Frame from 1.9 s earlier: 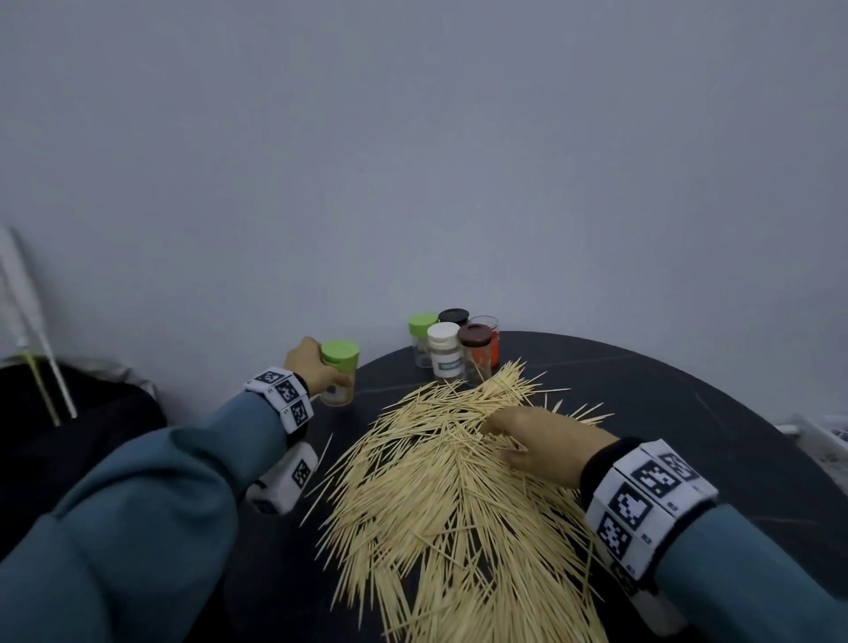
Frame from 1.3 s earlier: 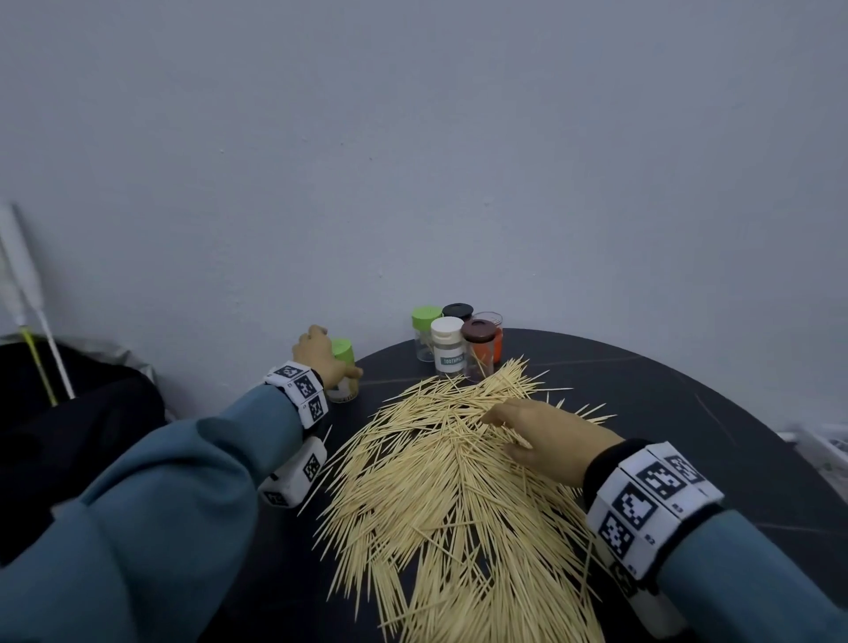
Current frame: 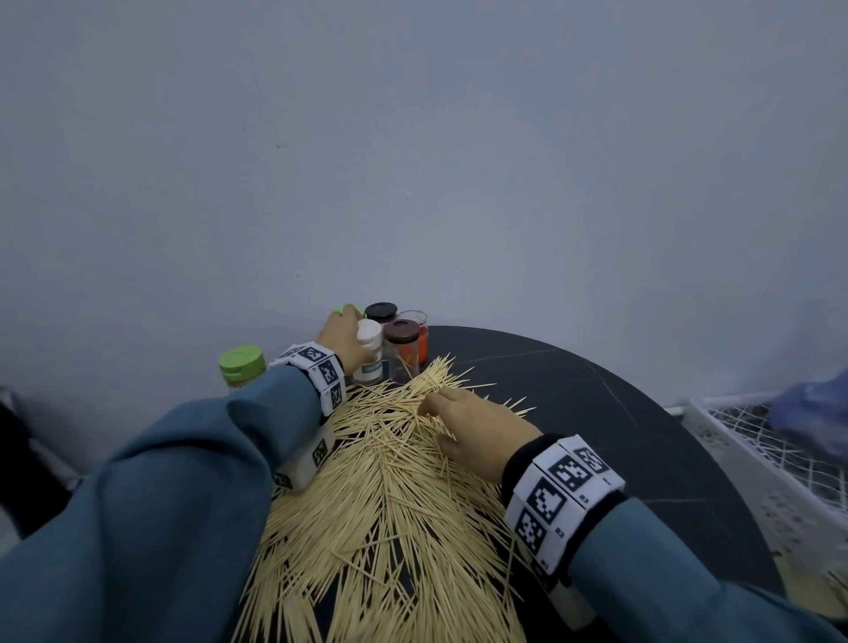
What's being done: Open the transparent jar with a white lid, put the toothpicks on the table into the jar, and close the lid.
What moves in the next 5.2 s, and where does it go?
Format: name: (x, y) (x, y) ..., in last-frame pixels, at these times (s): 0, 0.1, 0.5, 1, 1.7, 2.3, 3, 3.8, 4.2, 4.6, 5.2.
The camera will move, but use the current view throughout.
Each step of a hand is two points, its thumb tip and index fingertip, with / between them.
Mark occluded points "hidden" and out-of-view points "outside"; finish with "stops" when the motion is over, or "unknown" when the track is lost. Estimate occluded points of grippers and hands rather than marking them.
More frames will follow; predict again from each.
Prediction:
transparent jar with teal label: (368, 355) (364, 350) (339, 317) (411, 414) (440, 409) (422, 407) (408, 404) (389, 394) (387, 396) (386, 400) (401, 424)
white jar lid: (367, 330) (364, 321) (350, 280) (437, 404) (470, 375) (598, 464) hidden hidden hidden hidden hidden
bunch of toothpicks: hidden hidden hidden hidden hidden hidden hidden hidden (476, 450) (457, 374) (438, 353)
left hand: (376, 355)/(359, 320) (374, 345)/(355, 311) (367, 320)/(345, 262) (449, 433)/(438, 360) (468, 420)/(455, 389) (452, 408)/(438, 360) (444, 399)/(430, 355) (422, 391)/(408, 352) (422, 394)/(408, 355) (417, 401)/(406, 363) (434, 413)/(425, 373)
right hand: (435, 426)/(411, 402) (434, 426)/(412, 403) (433, 417)/(415, 391) (452, 349)/(446, 354) (467, 382)/(455, 342) (602, 483)/(578, 434) (549, 474)/(548, 457) (459, 454)/(467, 439) (467, 434)/(459, 438) (447, 380)/(439, 373) (436, 333)/(414, 339)

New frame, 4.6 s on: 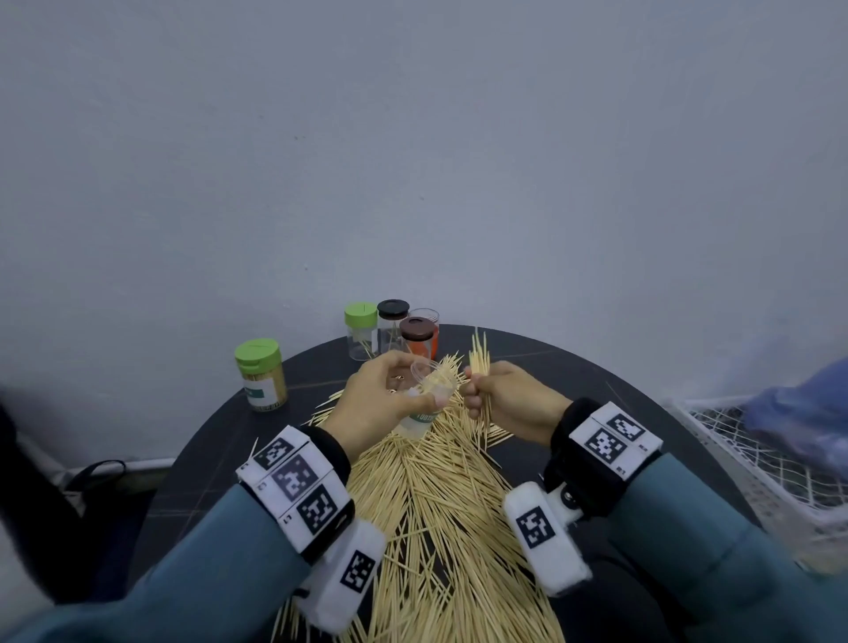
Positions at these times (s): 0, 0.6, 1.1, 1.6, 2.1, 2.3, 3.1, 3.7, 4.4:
transparent jar with teal label: (424, 396) (441, 421) (437, 403) (418, 382) (418, 377) (422, 381) (426, 388) (439, 411) (441, 400)
bunch of toothpicks: (480, 373) (467, 351) (446, 383) hidden hidden hidden hidden hidden hidden
bunch of toothpicks: hidden hidden hidden (505, 421) (505, 430) (504, 438) (515, 442) (498, 346) hidden
left hand: (445, 398)/(432, 361) (463, 409)/(450, 370) (455, 392)/(443, 358) (439, 377)/(428, 343) (440, 373)/(426, 339) (444, 378)/(430, 343) (447, 385)/(434, 345) (462, 407)/(453, 364) (459, 394)/(451, 357)
right hand: (469, 378)/(462, 371) (465, 332)/(445, 337) (453, 343)/(432, 351) (486, 386)/(468, 362) (511, 434)/(502, 409) (504, 445)/(497, 421) (495, 435)/(503, 439) (495, 321)/(477, 328) (490, 381)/(493, 377)

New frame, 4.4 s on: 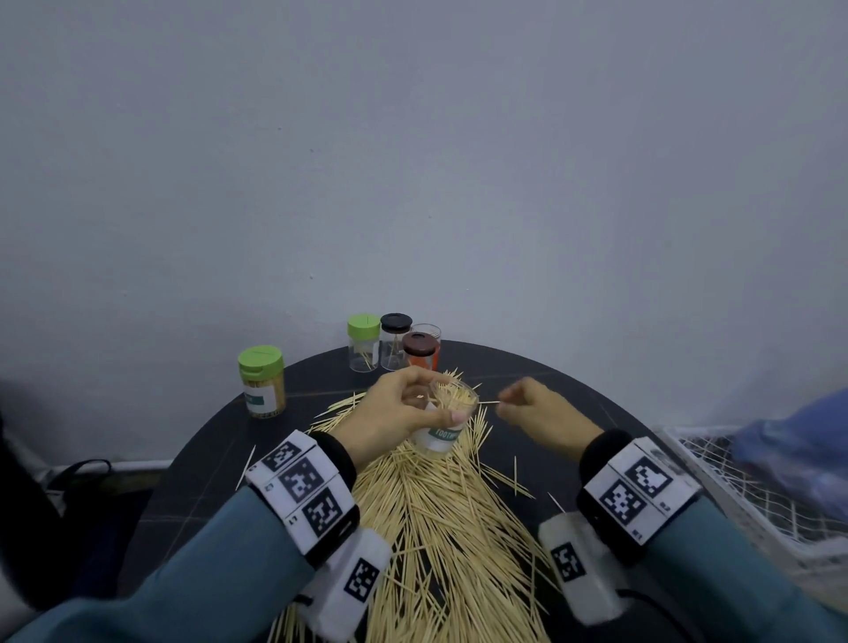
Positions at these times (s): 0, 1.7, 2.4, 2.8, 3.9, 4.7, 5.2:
transparent jar with teal label: (444, 418) (437, 406) (436, 412) (427, 409) (447, 418) (418, 404) (419, 399)
bunch of toothpicks: hidden (480, 470) (480, 464) (486, 425) (462, 383) hidden hidden
left hand: (463, 413)/(455, 375) (456, 404)/(444, 366) (455, 410)/(449, 372) (452, 408)/(444, 369) (470, 409)/(458, 373) (452, 414)/(444, 364) (450, 429)/(446, 370)
right hand: (492, 401)/(494, 397) (482, 477)/(479, 480) (476, 469)/(477, 488) (480, 428)/(483, 437) (465, 357)/(441, 364) (441, 386)/(442, 380) (432, 400)/(441, 400)

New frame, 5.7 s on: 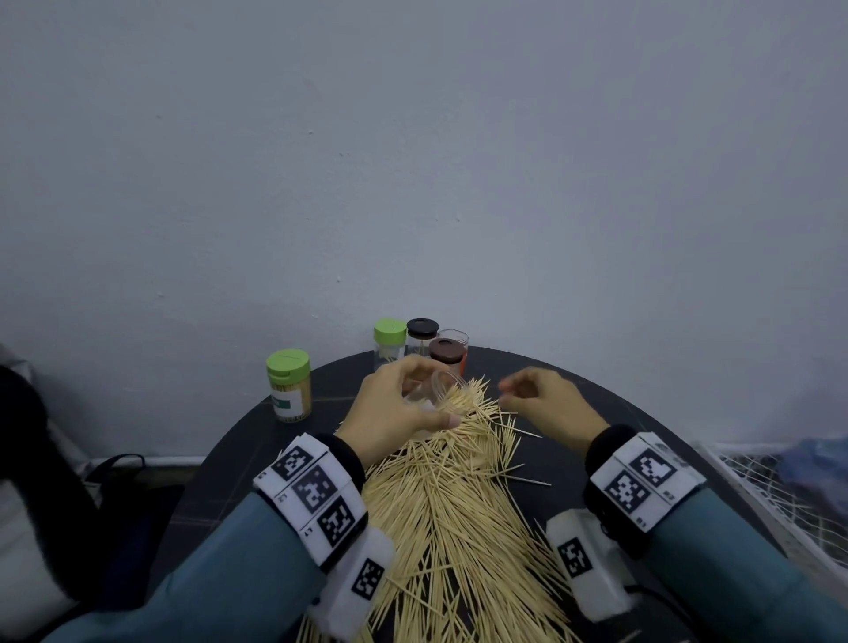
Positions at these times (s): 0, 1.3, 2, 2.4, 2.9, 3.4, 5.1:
transparent jar with teal label: (435, 398) (440, 389) (443, 413) (448, 419) (472, 444) (467, 431) (451, 406)
bunch of toothpicks: hidden hidden (520, 465) (522, 401) (521, 365) (487, 405) hidden
left hand: (465, 419)/(454, 366) (464, 404)/(452, 354) (475, 430)/(467, 379) (475, 435)/(467, 384) (494, 448)/(490, 395) (487, 430)/(484, 381) (475, 412)/(465, 367)
right hand: (494, 399)/(494, 391) (474, 443)/(475, 445) (499, 460)/(485, 458) (511, 413)/(511, 398) (516, 349)/(510, 346) (484, 367)/(464, 377) (505, 438)/(510, 430)

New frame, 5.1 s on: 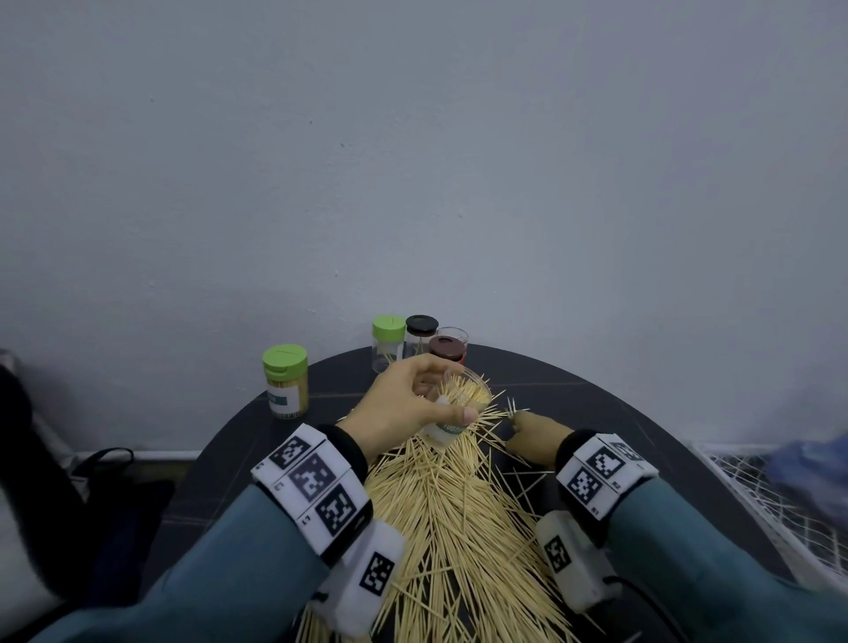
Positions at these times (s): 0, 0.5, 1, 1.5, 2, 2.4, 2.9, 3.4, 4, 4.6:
transparent jar with teal label: (453, 407) (444, 395) (445, 395) (449, 404) (456, 427) (466, 447) (470, 434) (470, 434) (441, 411) (433, 401)
bunch of toothpicks: hidden hidden (476, 435) (511, 427) (531, 386) (545, 345) (507, 373) (496, 402) hidden hidden
left hand: (478, 414)/(467, 367) (465, 399)/(454, 353) (465, 397)/(456, 350) (470, 408)/(460, 361) (479, 431)/(474, 386) (491, 453)/(490, 402) (490, 430)/(488, 386) (494, 429)/(490, 385) (469, 408)/(453, 364) (458, 417)/(446, 363)
right hand: (504, 439)/(509, 431) (457, 449)/(473, 426) (471, 447)/(480, 440) (500, 419)/(492, 421) (520, 365)/(515, 375) (540, 328)/(530, 336) (501, 363)/(474, 356) (512, 352)/(478, 367) (477, 379)/(461, 363) (462, 392)/(456, 385)

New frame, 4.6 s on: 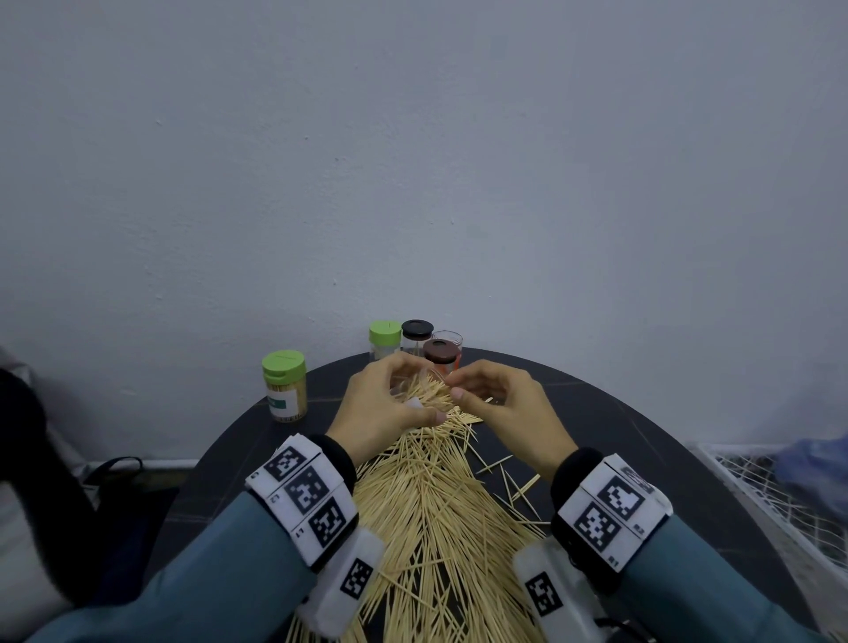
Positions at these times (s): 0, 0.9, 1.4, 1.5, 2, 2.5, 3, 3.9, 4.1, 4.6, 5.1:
transparent jar with teal label: (423, 399) (436, 413) (430, 403) (429, 403) (428, 404) (431, 419) (434, 414) (397, 359) (402, 361) (411, 377) (413, 390)
left hand: (447, 413)/(436, 362) (461, 439)/(461, 383) (458, 427)/(453, 373) (456, 428)/(450, 374) (454, 432)/(450, 377) (460, 443)/(457, 387) (459, 431)/(451, 380) (417, 359)/(405, 323) (420, 364)/(407, 326) (431, 384)/(419, 341) (437, 396)/(425, 354)
right hand: (449, 389)/(444, 383) (454, 393)/(465, 382) (451, 398)/(462, 390) (447, 400)/(456, 392) (447, 411)/(448, 398) (454, 408)/(456, 409) (468, 375)/(463, 378) (467, 415)/(452, 390) (461, 413)/(455, 403) (474, 438)/(468, 421) (488, 449)/(485, 442)

